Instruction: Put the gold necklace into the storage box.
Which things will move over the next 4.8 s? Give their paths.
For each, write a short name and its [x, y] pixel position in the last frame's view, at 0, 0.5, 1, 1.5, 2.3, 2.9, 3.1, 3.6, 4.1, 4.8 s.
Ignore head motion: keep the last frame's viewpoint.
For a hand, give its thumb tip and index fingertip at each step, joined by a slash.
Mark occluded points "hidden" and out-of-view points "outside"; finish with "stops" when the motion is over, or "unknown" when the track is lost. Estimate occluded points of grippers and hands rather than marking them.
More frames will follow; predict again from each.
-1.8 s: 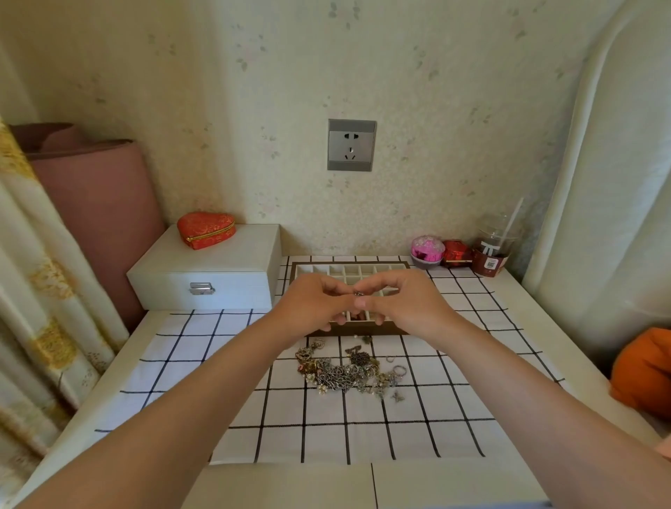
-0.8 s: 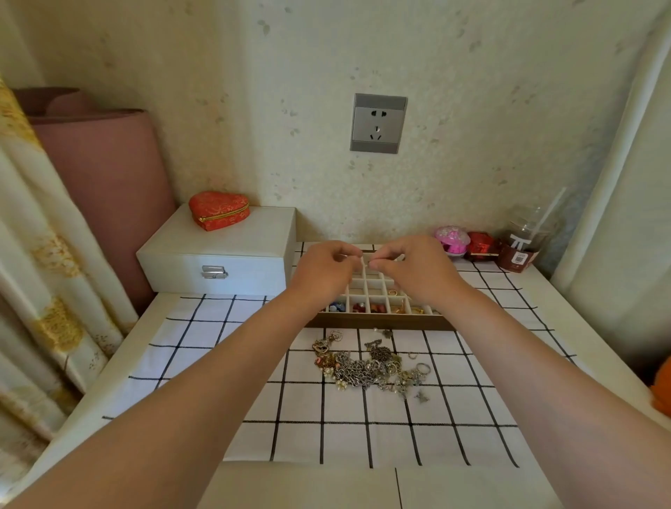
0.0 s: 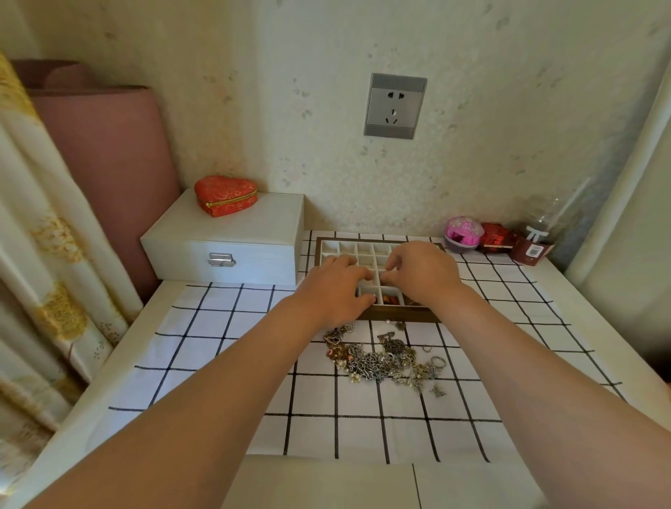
small metal earring: hidden hidden hidden [387, 310] [372, 242] [360, 272] hidden hidden hidden hidden
left hand: [376, 294]/[372, 273] [401, 353]/[402, 347] [384, 358]/[389, 348] [387, 305]/[385, 301] [368, 241]/[369, 241] [357, 278]/[360, 267] [361, 282]/[365, 270] [371, 287]/[370, 271] [391, 326]/[394, 322] [387, 356]/[391, 344]
right hand: [382, 272]/[386, 271] [403, 349]/[405, 344] [415, 355]/[399, 351] [392, 320]/[389, 311] [375, 247]/[372, 245] [360, 276]/[358, 277] [364, 273]/[366, 276] [377, 274]/[363, 278] [406, 356]/[398, 346] [403, 362]/[395, 351]

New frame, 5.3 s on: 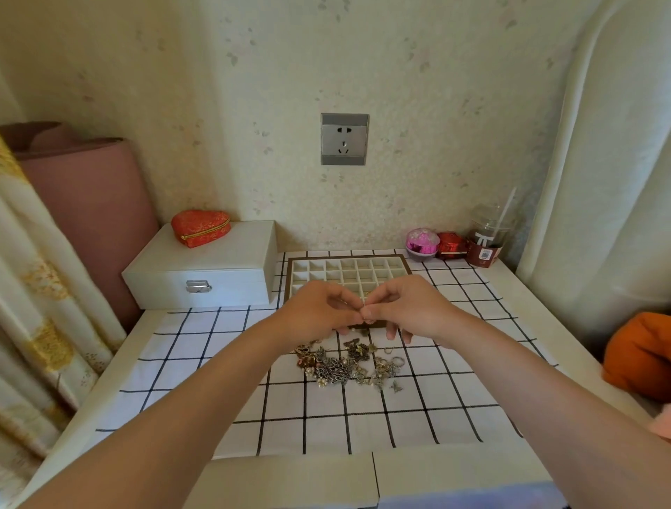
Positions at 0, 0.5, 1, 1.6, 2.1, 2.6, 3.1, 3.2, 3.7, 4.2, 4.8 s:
small silver earring: [362, 314] [361, 309] [345, 283] [340, 275] [338, 275] [327, 288] hidden hidden hidden hidden hidden
dark metal earring: [351, 343] [351, 343] [351, 343] [351, 343] [351, 343] [351, 343] [351, 343] [351, 343] [351, 343] [367, 345] [355, 300]
left hand: [366, 315]/[364, 307] [366, 304]/[364, 300] [346, 278]/[344, 276] [332, 287]/[334, 282] [343, 297]/[339, 287] [323, 299]/[328, 286] [333, 298]/[337, 287] [330, 295]/[334, 283] [336, 302]/[337, 290] [363, 348]/[374, 346] [356, 300]/[362, 295]
right hand: [362, 313]/[364, 308] [360, 322]/[359, 305] [341, 292]/[344, 278] [339, 272]/[338, 272] [336, 272]/[335, 272] [329, 289]/[325, 292] [347, 286]/[330, 294] [347, 286]/[330, 291] [352, 286]/[337, 287] [370, 344]/[367, 343] [358, 301]/[354, 301]

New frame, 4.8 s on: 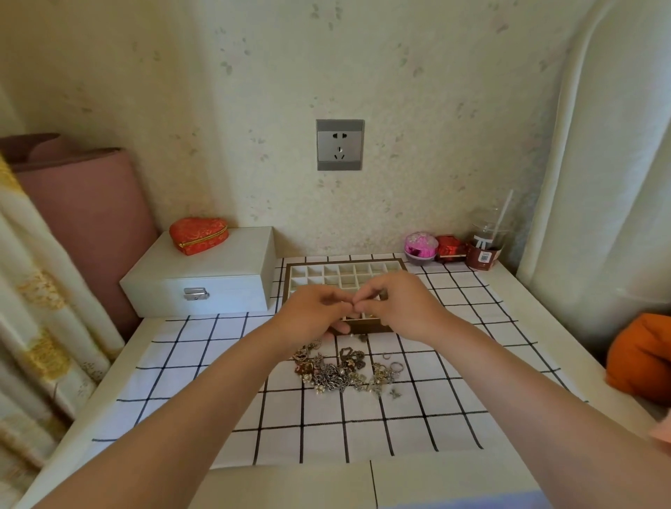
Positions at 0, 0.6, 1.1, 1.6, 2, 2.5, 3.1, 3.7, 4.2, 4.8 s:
dark metal earring: [352, 305] [320, 267] [311, 289] [301, 265] [296, 260] [309, 280] hidden hidden hidden hidden
small dark stud earring: [363, 338] [363, 338] [363, 338] [363, 338] [363, 338] [363, 338] [363, 338] [362, 335] [361, 333] [335, 277]
left hand: [353, 305]/[359, 300] [319, 270]/[318, 266] [311, 307]/[309, 290] [295, 271]/[297, 264] [292, 267]/[293, 255] [298, 293]/[299, 269] [306, 307]/[304, 285] [350, 339]/[361, 336] [350, 338]/[359, 327] [332, 278]/[330, 273]
right hand: [355, 306]/[351, 306] [320, 266]/[315, 268] [312, 291]/[312, 299] [300, 266]/[298, 268] [296, 259]/[290, 262] [309, 278]/[309, 286] [311, 281]/[312, 279] [361, 331]/[351, 331] [364, 332]/[362, 340] [328, 276]/[330, 270]

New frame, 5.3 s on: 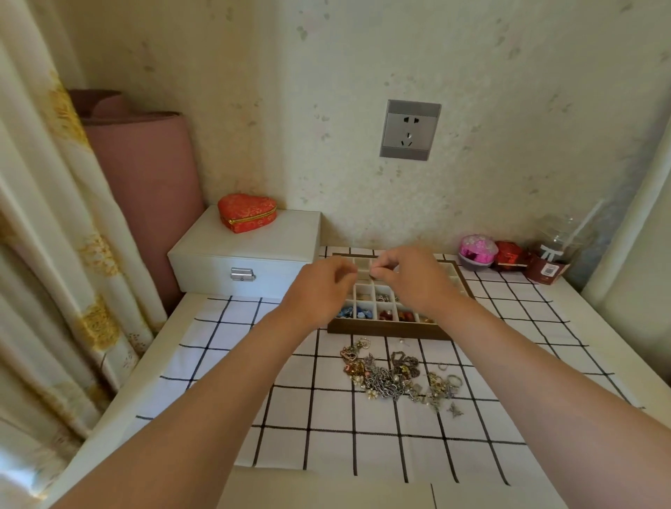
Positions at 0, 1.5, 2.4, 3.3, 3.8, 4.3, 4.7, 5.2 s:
gold heart earring: [361, 344] [359, 343] [361, 304] [350, 264] [350, 260] [341, 292] hidden hidden
left hand: [354, 271]/[357, 266] [353, 359]/[367, 352] [365, 314]/[371, 297] [343, 304]/[337, 278] [335, 307]/[345, 308] [342, 310]/[334, 290] [339, 309]/[336, 276] [334, 334]/[337, 333]
right hand: [369, 268]/[366, 273] [361, 336]/[349, 336] [363, 299]/[358, 297] [348, 258]/[342, 256] [349, 251]/[340, 250] [337, 289]/[335, 294] [358, 288]/[340, 293] [351, 323]/[338, 329]

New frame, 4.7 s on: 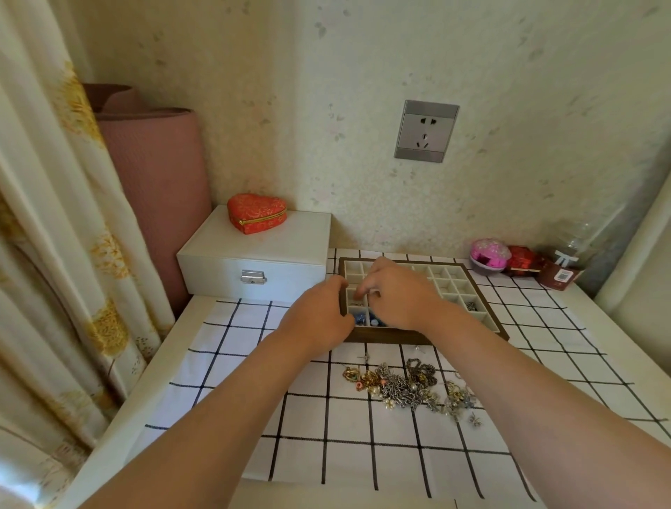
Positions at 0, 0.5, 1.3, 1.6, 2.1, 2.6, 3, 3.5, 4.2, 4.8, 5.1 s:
gold heart earring: [351, 374] [351, 374] [352, 343] [353, 342] [356, 328] [358, 283] [354, 292] [355, 295] stops
tiny silver earring: [365, 358] [365, 358] [365, 358] [365, 358] [365, 358] [365, 358] [365, 358] [365, 358] [362, 350] [372, 319] [393, 303]
left hand: [353, 314]/[350, 280] [349, 341]/[353, 340] [351, 331]/[355, 336] [352, 339]/[353, 336] [346, 332]/[349, 328] [354, 284]/[358, 277] [341, 292]/[348, 284] [351, 300]/[366, 285] [352, 352]/[362, 349] [370, 323]/[372, 315] [395, 306]/[389, 295]
right hand: [372, 292]/[353, 297] [367, 329]/[354, 335] [363, 341]/[359, 336] [363, 339]/[353, 334] [365, 317]/[356, 315] [361, 273]/[351, 274] [357, 289]/[350, 283] [375, 291]/[354, 297] [367, 347]/[359, 347] [369, 328]/[368, 322] [393, 309]/[387, 295]

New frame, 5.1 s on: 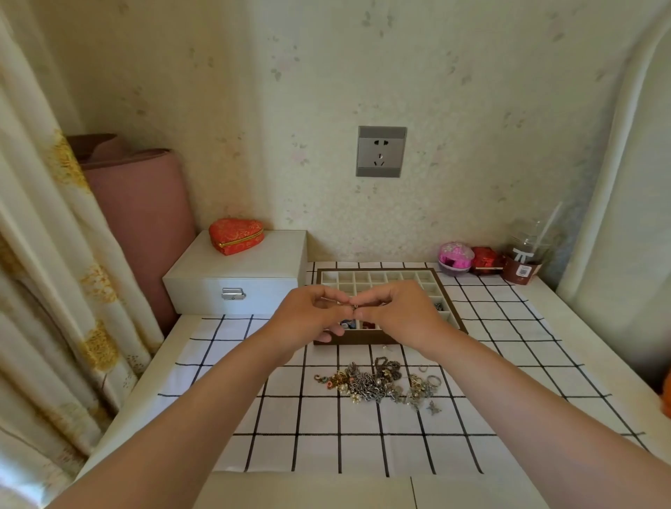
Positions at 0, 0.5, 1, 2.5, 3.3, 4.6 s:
tiny silver earring: [353, 306] [367, 274] [389, 241] [409, 306] hidden hidden
pearl stud earring: [385, 348] [385, 348] [385, 348] [385, 348] [381, 351] [395, 246]
left hand: [354, 309]/[350, 300] [366, 273]/[367, 273] [384, 240]/[387, 237] [406, 300]/[412, 298] [376, 360]/[387, 356] [393, 238]/[394, 241]
right hand: [354, 312]/[348, 300] [367, 278]/[364, 271] [391, 247]/[387, 243] [415, 310]/[410, 311] [394, 349]/[386, 352] [399, 243]/[396, 242]

